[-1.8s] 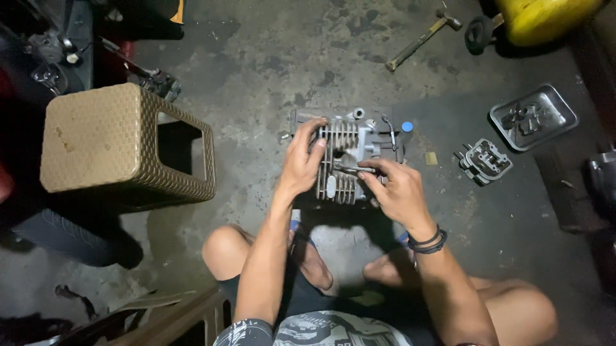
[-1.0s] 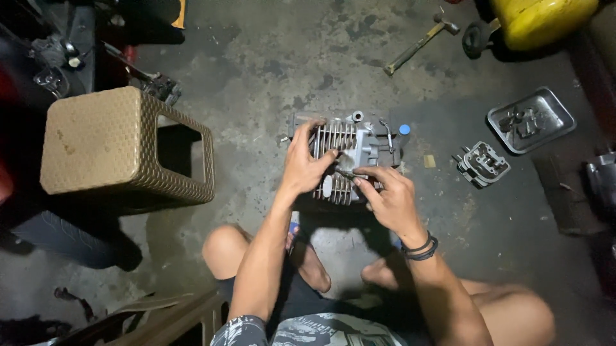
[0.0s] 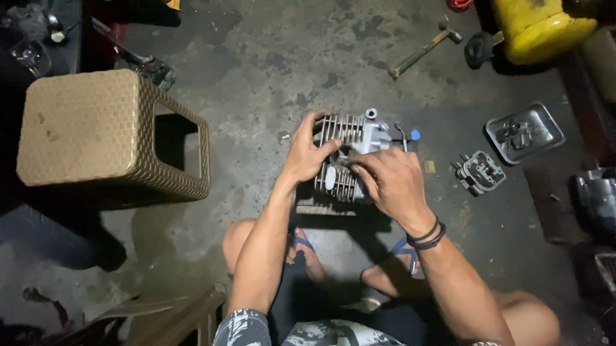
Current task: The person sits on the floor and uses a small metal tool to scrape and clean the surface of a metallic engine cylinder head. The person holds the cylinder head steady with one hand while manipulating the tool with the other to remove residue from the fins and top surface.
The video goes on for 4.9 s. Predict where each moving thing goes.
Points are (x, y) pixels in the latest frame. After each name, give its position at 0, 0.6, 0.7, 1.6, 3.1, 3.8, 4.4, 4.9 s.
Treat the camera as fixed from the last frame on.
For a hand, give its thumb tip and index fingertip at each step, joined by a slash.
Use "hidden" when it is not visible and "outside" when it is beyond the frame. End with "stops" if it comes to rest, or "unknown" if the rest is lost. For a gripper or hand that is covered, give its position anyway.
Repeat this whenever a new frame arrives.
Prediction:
right hand: (355, 167)/(353, 159) (356, 164)/(352, 156) (351, 167)/(350, 161) (353, 164)/(352, 160) (347, 162)/(347, 156) (351, 163)/(349, 158) (346, 159)/(345, 154) (351, 156)/(350, 153)

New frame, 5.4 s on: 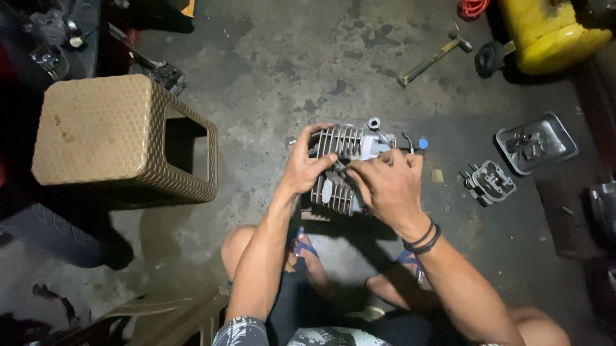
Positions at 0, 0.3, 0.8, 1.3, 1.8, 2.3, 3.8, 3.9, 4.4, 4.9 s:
left hand: (338, 158)/(329, 128) (337, 158)/(328, 129) (336, 159)/(327, 130) (336, 162)/(327, 131) (338, 167)/(329, 137) (338, 169)/(327, 140) (341, 170)/(327, 143) (339, 170)/(326, 142) (348, 171)/(331, 143) (350, 170)/(333, 143)
right hand: (350, 169)/(351, 166) (360, 166)/(358, 161) (351, 173)/(351, 168) (350, 178)/(350, 173) (344, 184)/(346, 180) (347, 185)/(349, 181) (349, 187)/(348, 182) (348, 186)/(349, 183) (351, 182)/(359, 180) (353, 181)/(365, 185)

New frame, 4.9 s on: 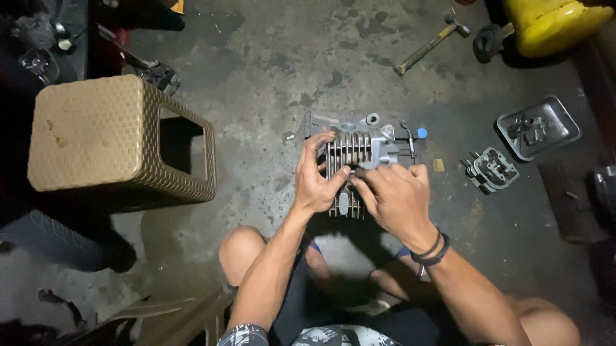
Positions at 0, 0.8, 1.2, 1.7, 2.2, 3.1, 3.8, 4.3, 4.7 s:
thin metal scraping tool: (355, 174) (355, 172) (358, 173) (357, 175) (358, 175) (358, 175) (358, 174) (363, 174) (367, 180)
left hand: (350, 169)/(333, 141) (352, 167)/(334, 138) (351, 168)/(335, 138) (352, 169)/(335, 141) (352, 171)/(336, 143) (352, 173)/(337, 145) (354, 169)/(338, 139) (361, 171)/(347, 141) (356, 169)/(345, 140)
right hand: (354, 180)/(366, 183) (357, 176)/(364, 177) (360, 176)/(370, 179) (356, 180)/(367, 186) (357, 179)/(370, 187) (361, 175)/(372, 186) (359, 177)/(367, 181) (367, 182)/(372, 183) (373, 180)/(379, 186)

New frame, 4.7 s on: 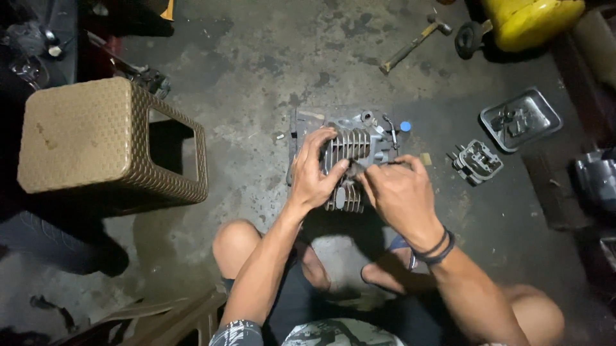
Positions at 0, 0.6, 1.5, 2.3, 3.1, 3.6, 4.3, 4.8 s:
finned metal cylinder head: (353, 166) (352, 165) (354, 165) (355, 164) (358, 166) (376, 167) (368, 160) (354, 153)
thin metal scraping tool: (358, 172) (357, 173) (351, 167) (356, 165) (412, 146) (428, 134) (419, 134) (419, 147)
left hand: (347, 162)/(335, 133) (341, 158)/(334, 133) (344, 158)/(336, 133) (347, 159)/(339, 133) (345, 155)/(336, 129) (354, 158)/(353, 135) (349, 138)/(345, 118) (334, 122)/(330, 107)
right hand: (364, 172)/(370, 178) (364, 175)/(371, 181) (355, 173)/(362, 178) (358, 170)/(365, 172) (431, 143)/(437, 139) (430, 140)/(440, 130) (425, 142)/(430, 132) (428, 154)/(429, 144)

